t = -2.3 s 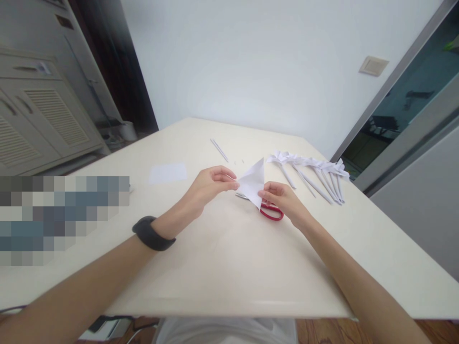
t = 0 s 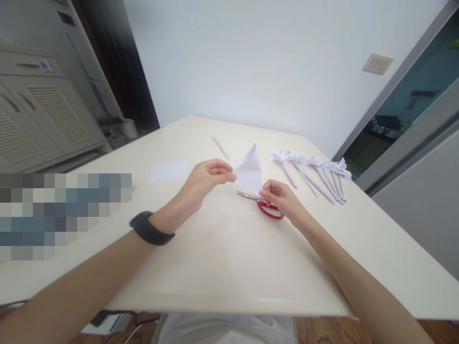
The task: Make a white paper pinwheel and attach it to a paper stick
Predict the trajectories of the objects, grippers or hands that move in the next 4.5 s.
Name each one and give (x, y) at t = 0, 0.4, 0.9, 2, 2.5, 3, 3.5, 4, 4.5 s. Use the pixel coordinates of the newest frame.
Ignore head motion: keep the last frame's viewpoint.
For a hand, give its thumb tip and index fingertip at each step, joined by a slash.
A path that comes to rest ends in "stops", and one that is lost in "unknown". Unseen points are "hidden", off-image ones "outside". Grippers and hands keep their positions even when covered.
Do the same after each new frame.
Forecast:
folded white paper triangle: (250, 171) (251, 175) (260, 192) (259, 190) (264, 183) (262, 187) (258, 187) (250, 186) (247, 191)
left hand: (236, 178)/(233, 172) (239, 179)/(235, 174) (246, 190)/(242, 185) (246, 193)/(244, 187) (240, 180)/(242, 182) (243, 189)/(250, 196) (249, 184)/(251, 186) (245, 195)/(247, 188) (250, 195)/(252, 192)
right hand: (260, 192)/(265, 196) (263, 188)/(264, 192) (266, 186)/(272, 191) (269, 184)/(276, 191) (273, 178)/(265, 187) (267, 186)/(267, 192) (263, 187)/(266, 191) (262, 188)/(265, 193) (258, 192)/(261, 197)

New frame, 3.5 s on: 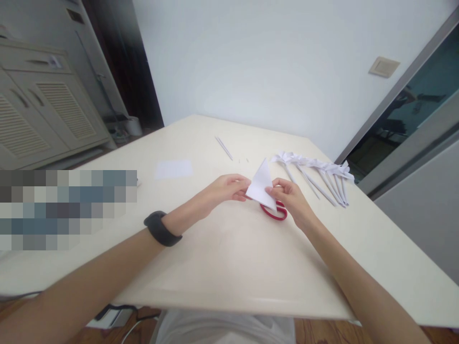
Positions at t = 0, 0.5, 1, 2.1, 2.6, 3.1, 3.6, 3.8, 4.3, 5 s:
folded white paper triangle: (262, 187) (254, 186) (250, 191) (252, 189) (248, 184) (245, 180) (247, 180) (254, 191) (263, 224) (259, 201)
left hand: (253, 184)/(255, 186) (248, 195)/(250, 188) (254, 195)/(255, 192) unknown
right hand: (267, 187)/(270, 192) (266, 188)/(268, 193) (262, 193)/(264, 197) (259, 196)/(263, 199) (259, 194)/(262, 199) (260, 193)/(264, 200) (261, 191)/(265, 200) (261, 190)/(264, 202) (256, 201)/(259, 218) (267, 189)/(269, 207)

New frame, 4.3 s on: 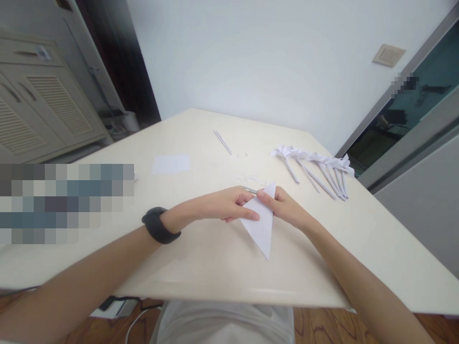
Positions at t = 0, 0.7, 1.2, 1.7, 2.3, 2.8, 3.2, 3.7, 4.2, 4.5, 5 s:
folded white paper triangle: (262, 219) (256, 195) (249, 196) (250, 194) (243, 187) (264, 177) (272, 167) (249, 189) stops
left hand: (260, 219)/(245, 223) (261, 208)/(261, 218) (265, 216)/(265, 234) (262, 218)/(257, 237) (258, 207)/(254, 225) (250, 202)/(245, 221) (257, 200)/(262, 204) (250, 177)/(251, 189) (249, 194)/(251, 183) (245, 197)/(248, 183) (238, 202)/(247, 182)
right hand: (255, 196)/(257, 212) (265, 183)/(267, 201) (249, 201)/(249, 225) (256, 198)/(261, 211) (281, 188)/(284, 217) (271, 180)/(285, 210) (281, 171)/(274, 197) (266, 183)/(261, 203) (269, 181)/(276, 175) (264, 189)/(264, 183) (262, 190)/(259, 190)

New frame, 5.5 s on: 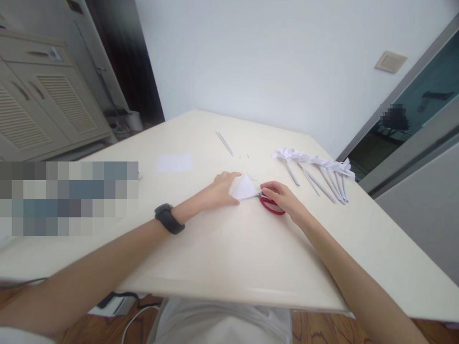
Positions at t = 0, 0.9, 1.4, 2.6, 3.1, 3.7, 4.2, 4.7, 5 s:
folded white paper triangle: (245, 189) (254, 187) (254, 187) (254, 187) (254, 187) (254, 187) (254, 187) (251, 169) (249, 170)
left hand: (239, 201)/(242, 175) (257, 197)/(268, 168) (262, 176)/(274, 161) (266, 137)/(280, 119) (265, 129)/(274, 108) (257, 145)/(269, 128) (242, 185)/(242, 166) (235, 180)/(237, 182) (236, 182)/(240, 184)
right hand: (263, 189)/(261, 188) (250, 178)/(235, 159) (259, 162)/(245, 146) (265, 124)/(257, 107) (258, 114)/(251, 97) (271, 138)/(266, 116) (268, 179)/(262, 171) (263, 184)/(258, 178) (255, 180)/(252, 178)

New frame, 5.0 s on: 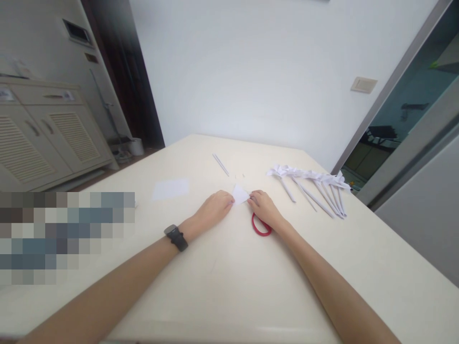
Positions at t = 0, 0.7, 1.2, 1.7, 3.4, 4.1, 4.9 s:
folded white paper triangle: (240, 195) (237, 203) (235, 221) (234, 241) (204, 200) (223, 208) (222, 216)
red-handled scissors: (257, 217) (257, 217) (257, 217) (261, 216) hidden (246, 217) (247, 234)
left hand: (231, 204)/(236, 205) (235, 193)/(232, 181) (239, 202)/(240, 201) (244, 220)/(244, 217) (219, 194)/(213, 209) (227, 202)/(223, 214) (231, 209)/(231, 221)
right hand: (250, 200)/(248, 198) (254, 200)/(244, 200) (259, 216)/(245, 214) (267, 217)/(266, 215) unknown

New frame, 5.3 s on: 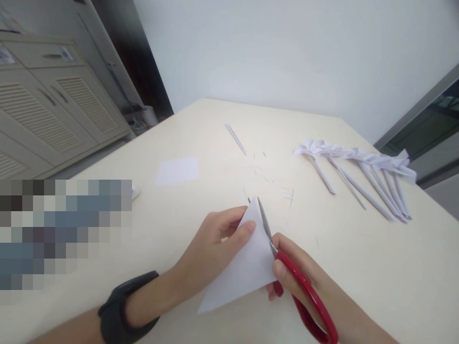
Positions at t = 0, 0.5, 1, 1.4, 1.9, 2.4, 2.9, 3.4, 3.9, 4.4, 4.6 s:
folded white paper triangle: (245, 264) (245, 264) (246, 263) (247, 263) (251, 273) (250, 273) (251, 275) (250, 276) (250, 276) (255, 280) (255, 280)
left hand: (257, 222)/(256, 241) (254, 220)/(256, 240) (255, 221)/(255, 239) (255, 222)/(253, 242) (261, 228)/(259, 251) (262, 229)/(259, 250) (262, 231)/(263, 252) (257, 224)/(245, 249) (258, 224)/(246, 250) (260, 229)/(241, 253) (261, 229)/(241, 254)
right hand: (268, 266)/(272, 274) (266, 263)/(272, 271) (267, 259)/(273, 272) (266, 263)/(272, 271) (268, 261)/(267, 265) (267, 258)/(267, 265) (267, 263)/(265, 266) (266, 266)/(266, 268) (263, 270)/(271, 274) (269, 264)/(265, 269) (269, 264)/(264, 268)

